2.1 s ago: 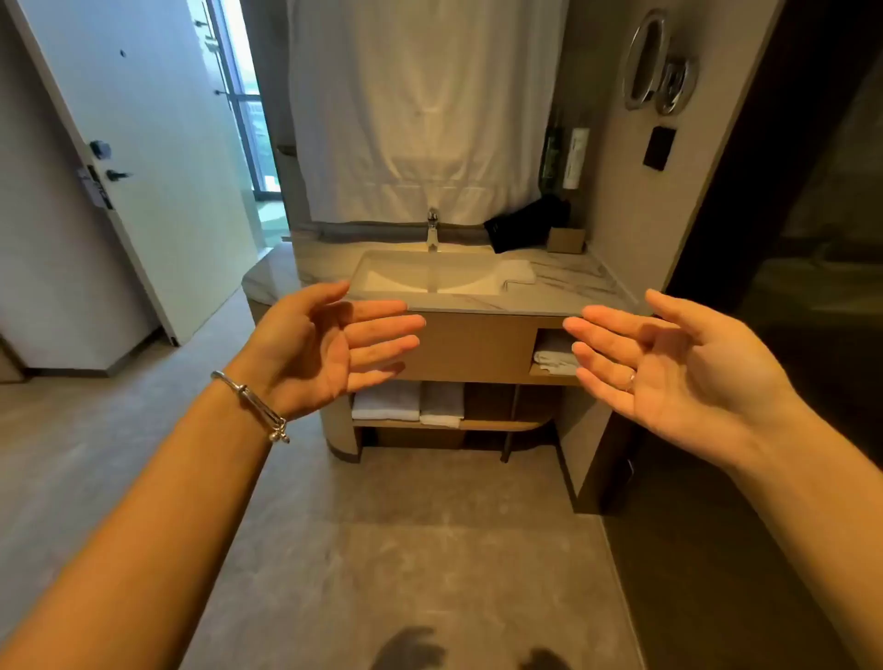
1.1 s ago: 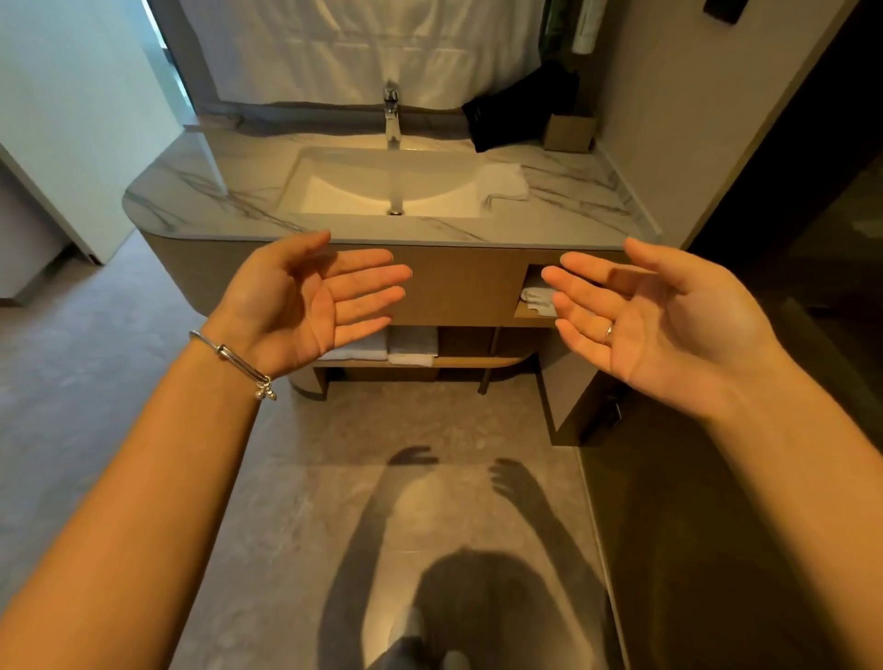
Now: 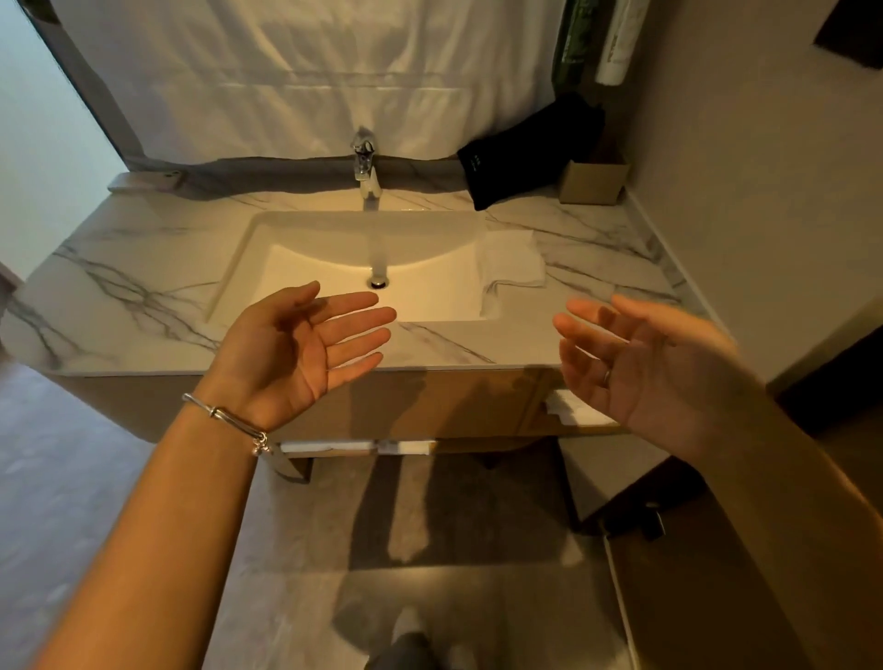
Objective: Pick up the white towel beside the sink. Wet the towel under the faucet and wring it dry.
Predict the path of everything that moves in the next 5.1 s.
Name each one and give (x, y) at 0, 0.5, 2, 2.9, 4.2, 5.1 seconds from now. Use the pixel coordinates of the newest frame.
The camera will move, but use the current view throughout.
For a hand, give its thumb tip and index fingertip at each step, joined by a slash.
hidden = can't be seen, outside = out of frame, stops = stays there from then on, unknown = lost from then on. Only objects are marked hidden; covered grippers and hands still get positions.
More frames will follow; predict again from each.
small white towel: (512, 260) (512, 260) (512, 260) (488, 230) (394, 190) (397, 178)
left hand: (326, 288)/(381, 301) (324, 199)/(365, 206) (474, 197)/(484, 193) (468, 205)/(471, 206) (371, 183)/(365, 172) (369, 151)/(371, 159)
right hand: (610, 300)/(565, 302) (537, 190)/(510, 194) (530, 220)/(526, 212) (497, 220)/(497, 221) (424, 160)/(416, 171) (420, 176)/(418, 159)

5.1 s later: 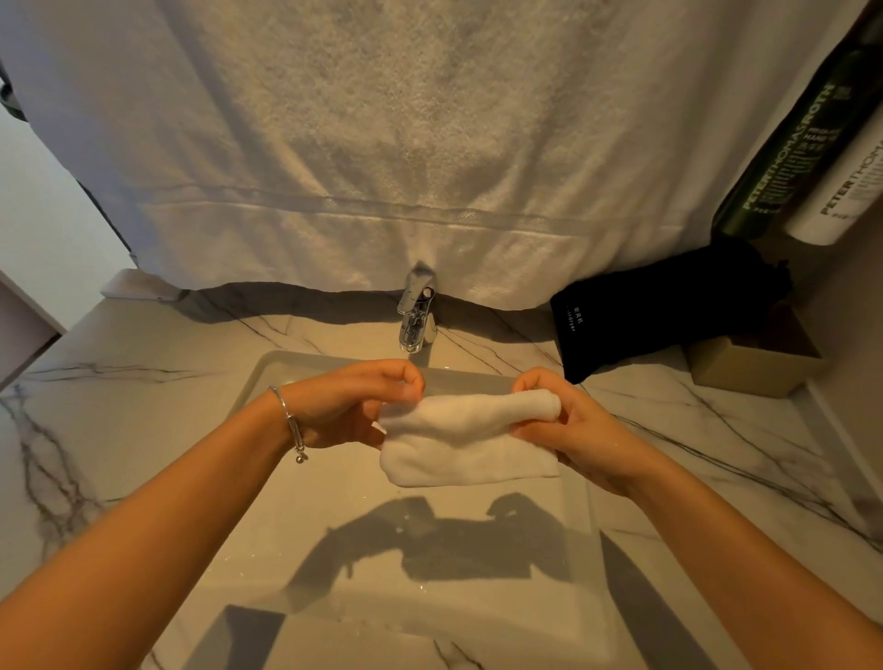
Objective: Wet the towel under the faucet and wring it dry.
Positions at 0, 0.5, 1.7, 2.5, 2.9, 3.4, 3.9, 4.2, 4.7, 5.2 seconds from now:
small white towel: (466, 439) (470, 459) (462, 418) (463, 413) (485, 413) (468, 423) (469, 418) (470, 423) (474, 428) (458, 421)
left hand: (422, 407)/(424, 402) (415, 491)/(435, 458) (439, 439)/(449, 405) (459, 446)/(451, 424) (459, 397)/(470, 357) (449, 444)/(454, 428) (456, 470)/(456, 450) (452, 434)/(444, 410) (446, 415)/(466, 376) (457, 453)/(468, 452)
right hand: (507, 430)/(507, 404) (489, 480)/(487, 429) (483, 451)/(475, 422) (474, 438)/(481, 391) (475, 426)/(454, 450) (478, 435)/(478, 404) (479, 423)/(478, 386) (464, 465)/(489, 408) (465, 484)/(456, 469) (477, 418)/(457, 382)

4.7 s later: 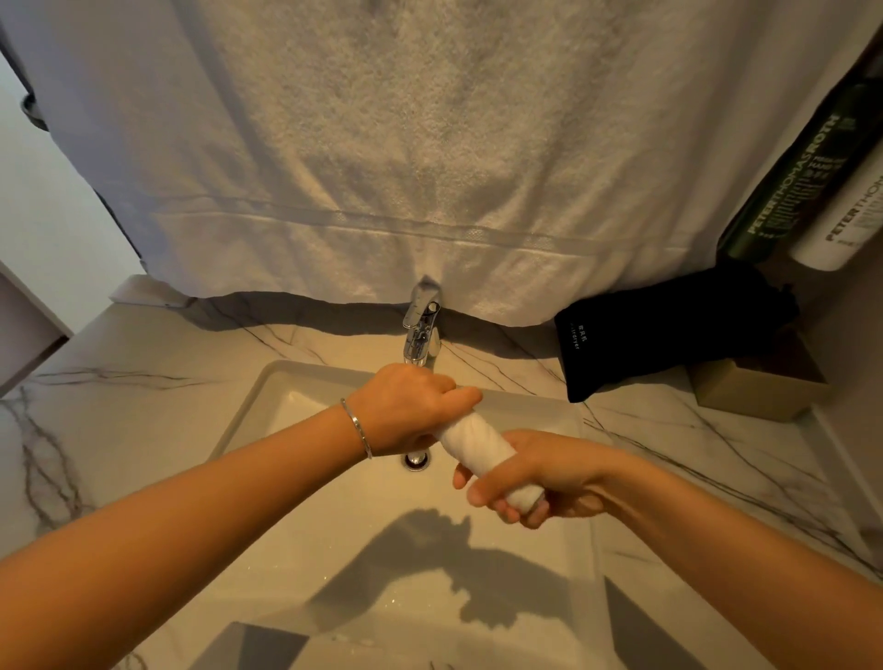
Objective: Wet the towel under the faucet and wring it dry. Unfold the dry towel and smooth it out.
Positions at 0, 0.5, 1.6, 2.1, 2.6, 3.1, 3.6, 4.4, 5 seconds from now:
small white towel: (477, 446) (461, 438) (479, 372) (469, 387) (462, 391) (457, 397) (461, 384) (444, 422) (432, 427)
left hand: (449, 432)/(470, 393) (459, 471)/(471, 470) (489, 428)/(486, 412) (461, 410)/(454, 395) (457, 426)/(454, 417) (454, 433)/(450, 422) (462, 427)/(453, 415) (432, 449)/(422, 434) (463, 389)/(453, 367)
right hand: (467, 504)/(459, 488) (480, 435)/(461, 399) (495, 374)/(498, 345) (477, 404)/(484, 375) (463, 414)/(475, 394) (458, 418)/(467, 399) (468, 416)/(468, 395) (490, 414)/(487, 445) (462, 392)/(466, 359)

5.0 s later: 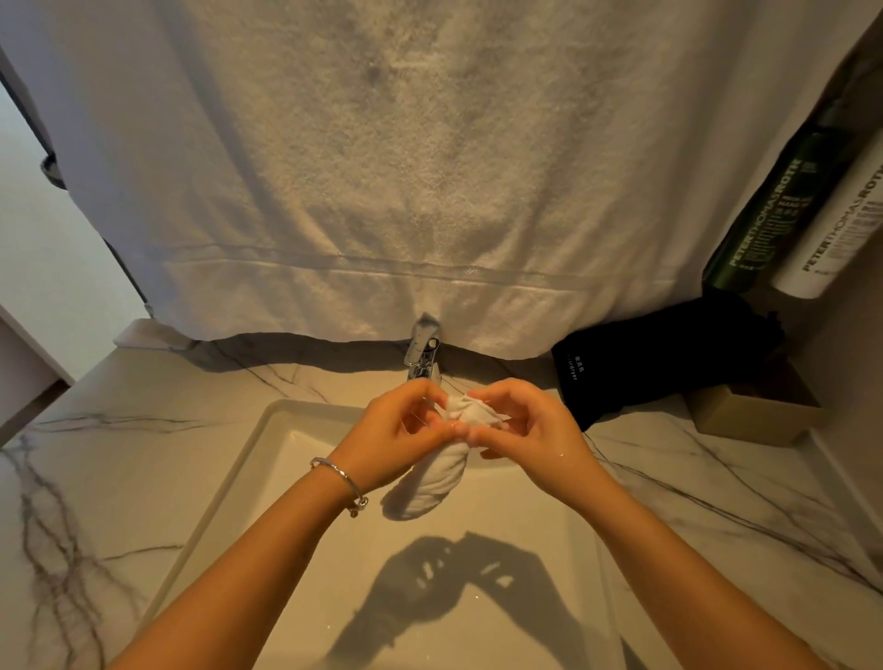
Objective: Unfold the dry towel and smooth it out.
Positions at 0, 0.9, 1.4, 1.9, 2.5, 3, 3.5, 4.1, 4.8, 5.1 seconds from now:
small white towel: (437, 464) (450, 481) (453, 502) (442, 482) (440, 492) (449, 512) (446, 365) (413, 502) (467, 463) (478, 409)
left hand: (467, 425)/(455, 404) (454, 411)/(466, 411) (474, 406)/(486, 411) (484, 392)/(497, 398) (476, 402)/(488, 407) (467, 383)/(490, 396) (366, 281)/(353, 279) (367, 324)/(361, 312) (359, 310)/(345, 312) (365, 451)/(366, 442)
right hand: (465, 429)/(468, 396) (497, 423)/(489, 415) (493, 463)/(487, 443) (476, 455)/(456, 401) (461, 462)/(493, 479) (497, 476)/(496, 474) (599, 327)/(595, 331) (545, 471)/(555, 472) (579, 325)/(576, 340) (566, 454)/(591, 475)

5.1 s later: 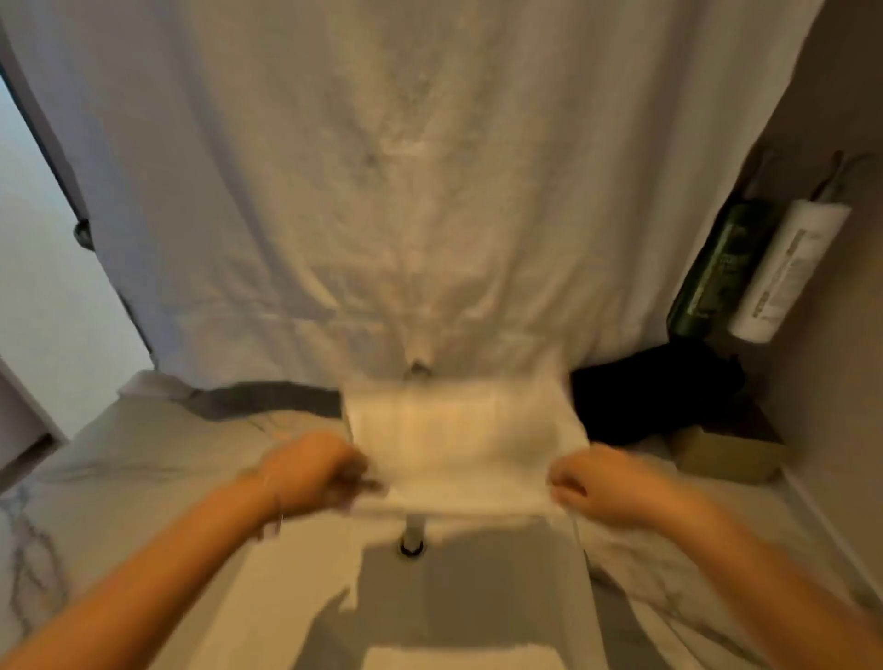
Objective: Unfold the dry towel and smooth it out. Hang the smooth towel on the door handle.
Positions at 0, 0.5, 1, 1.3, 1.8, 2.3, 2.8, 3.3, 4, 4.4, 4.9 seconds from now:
small white towel: (462, 445) (500, 338) (465, 501) (511, 442) outside hidden hidden hidden hidden hidden hidden
left hand: (358, 487)/(360, 479) (365, 333)/(374, 333) (369, 357)/(379, 353) (406, 358)/(415, 347) (660, 466)/(674, 452) unknown
right hand: (543, 486)/(565, 504) (592, 333)/(579, 337) (593, 403)/(590, 412) (663, 422)/(661, 425) outside unknown

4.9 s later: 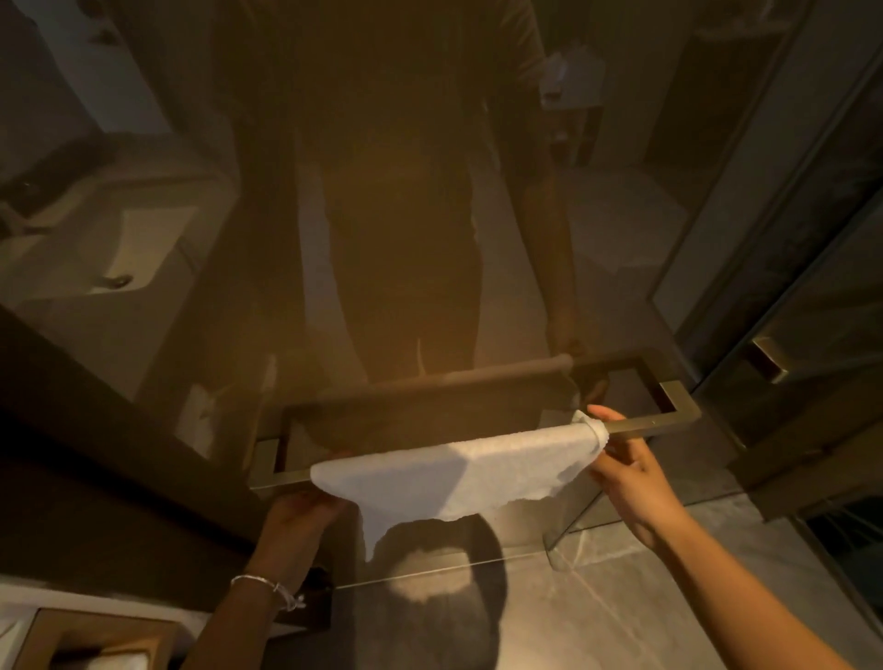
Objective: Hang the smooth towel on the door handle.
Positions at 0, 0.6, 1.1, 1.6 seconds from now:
left hand: (347, 503)/(353, 496) (335, 514)/(339, 514) (313, 511)/(317, 502) (291, 454)/(288, 459)
right hand: (573, 445)/(577, 409) (572, 471)/(579, 487) (573, 451)/(584, 482) (636, 407)/(633, 417)

